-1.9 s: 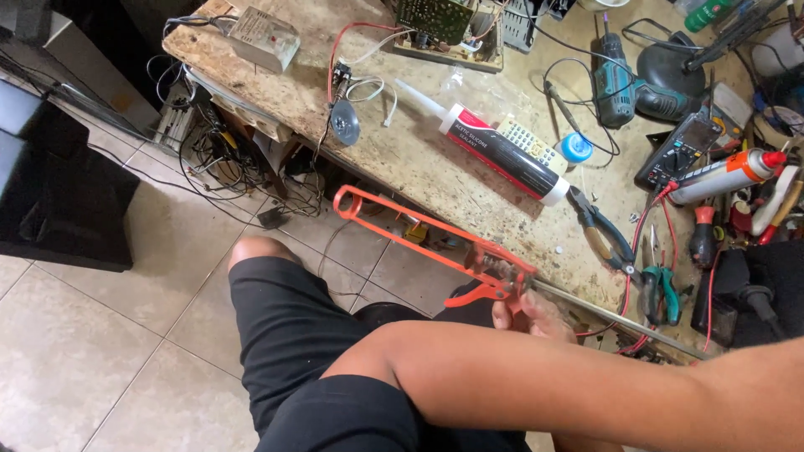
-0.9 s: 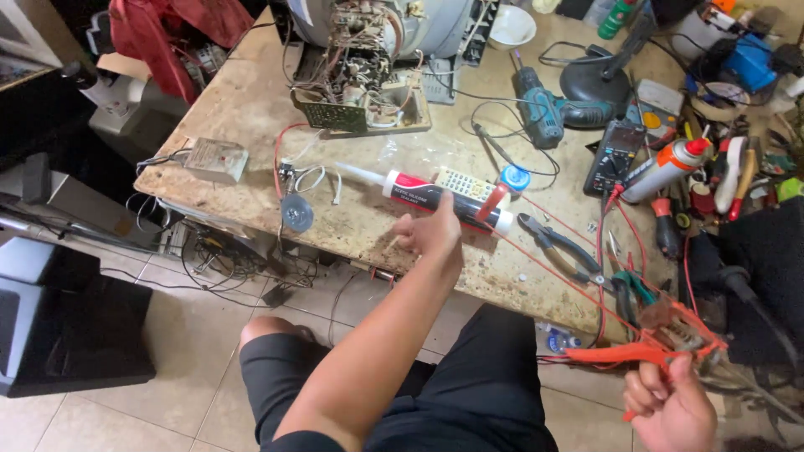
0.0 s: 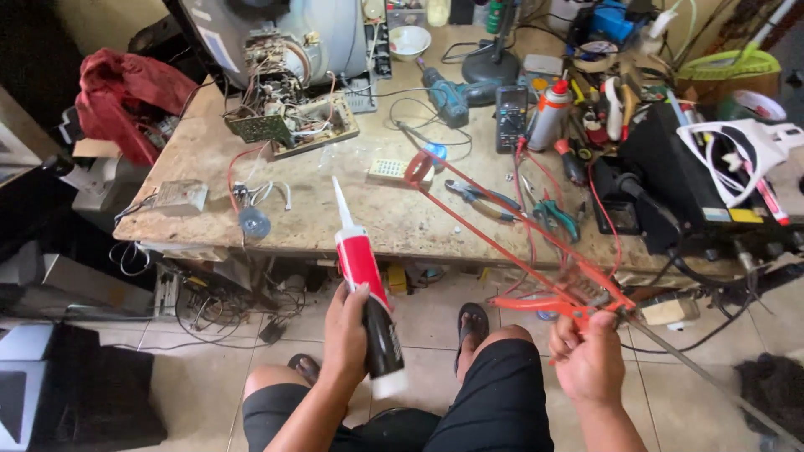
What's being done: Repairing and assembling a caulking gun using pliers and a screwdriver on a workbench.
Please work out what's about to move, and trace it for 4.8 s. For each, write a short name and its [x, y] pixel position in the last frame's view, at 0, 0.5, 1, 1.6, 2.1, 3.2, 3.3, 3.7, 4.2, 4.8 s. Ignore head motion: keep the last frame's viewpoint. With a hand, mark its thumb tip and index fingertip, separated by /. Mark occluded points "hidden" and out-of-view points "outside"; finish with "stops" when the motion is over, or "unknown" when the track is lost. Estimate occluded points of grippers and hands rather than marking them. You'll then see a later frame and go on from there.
orange caulking gun: [565, 270] [504, 283] [490, 302] [494, 325] [491, 322] [474, 316] [472, 310] [450, 280] [447, 285] [448, 293]
red and black sealant tube: [371, 308] [398, 339] [410, 299] [420, 276] [424, 275] [424, 270] [422, 263] [409, 243] [400, 247] [395, 262]
left hand: [365, 288]/[373, 287] [396, 311]/[405, 323] [403, 273]/[411, 295] [405, 254]/[416, 261] [408, 251]/[421, 263] [398, 242]/[428, 253] [395, 237]/[430, 246] [378, 221]/[419, 223] [369, 222]/[404, 228] [375, 235]/[389, 239]
right hand: [611, 314]/[575, 347] [525, 324]/[503, 329] [512, 346]/[494, 316] [515, 378]/[498, 392] [513, 378]/[498, 387] [500, 371]/[490, 409] [497, 367]/[473, 400] [443, 344]/[449, 379] [448, 349]/[465, 393] [441, 355]/[457, 386]

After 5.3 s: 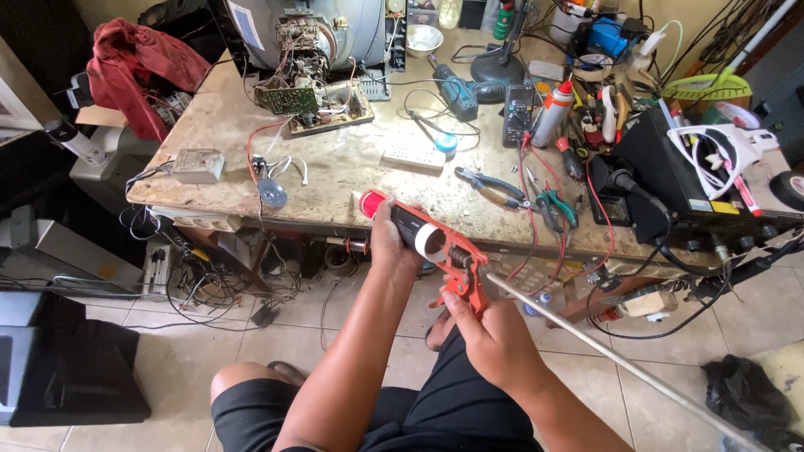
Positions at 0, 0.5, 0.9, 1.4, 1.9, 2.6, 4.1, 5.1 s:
orange caulking gun: [452, 247] [439, 243] [434, 243] [416, 244] [374, 298] [271, 352] [300, 328] [463, 261]
red and black sealant tube: [404, 222] [404, 216] [402, 220] [393, 218] [330, 276] [273, 357] [229, 351] [375, 232]
left hand: [394, 198]/[404, 205] [394, 182]/[405, 193] [402, 187]/[408, 198] [390, 181]/[394, 191] [309, 245]/[330, 254] [258, 338]/[274, 342] [206, 338]/[219, 353] [369, 209]/[347, 214]
right hand: [449, 296]/[432, 312] [432, 294]/[445, 316] [425, 294]/[438, 308] [411, 303]/[419, 290] [397, 372]/[386, 367] [254, 386]/[267, 381] [322, 350]/[318, 364] [475, 302]/[469, 323]

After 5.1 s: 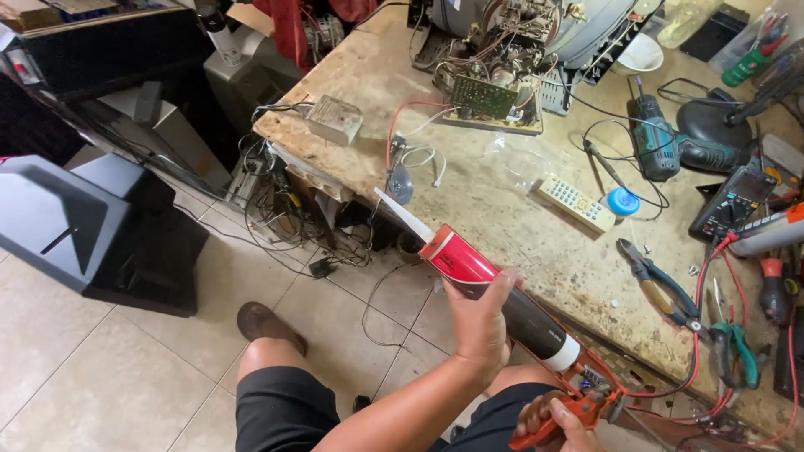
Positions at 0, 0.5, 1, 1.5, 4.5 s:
orange caulking gun: [582, 365] [578, 302] [574, 289] [569, 291] [641, 370]
red and black sealant tube: [502, 299] [501, 235] [499, 221] [490, 230] [554, 304]
grey rubber anode cap with red wire: [398, 185] [398, 185] [398, 185] [398, 185] [427, 186]
left hand: [510, 273]/[475, 258] [508, 209]/[502, 217] [507, 197]/[498, 204] [499, 200]/[470, 194] [430, 195]/[423, 190]
right hand: [556, 394]/[540, 414] [553, 344]/[541, 332] [548, 329]/[527, 324] [554, 331]/[533, 314] [625, 394]/[608, 406]

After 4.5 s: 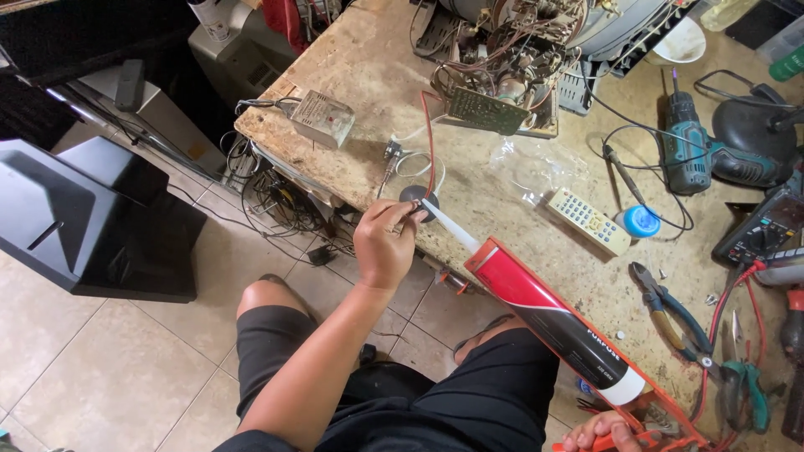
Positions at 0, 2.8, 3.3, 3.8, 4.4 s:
orange caulking gun: [638, 399] hidden hidden [654, 397] [649, 396]

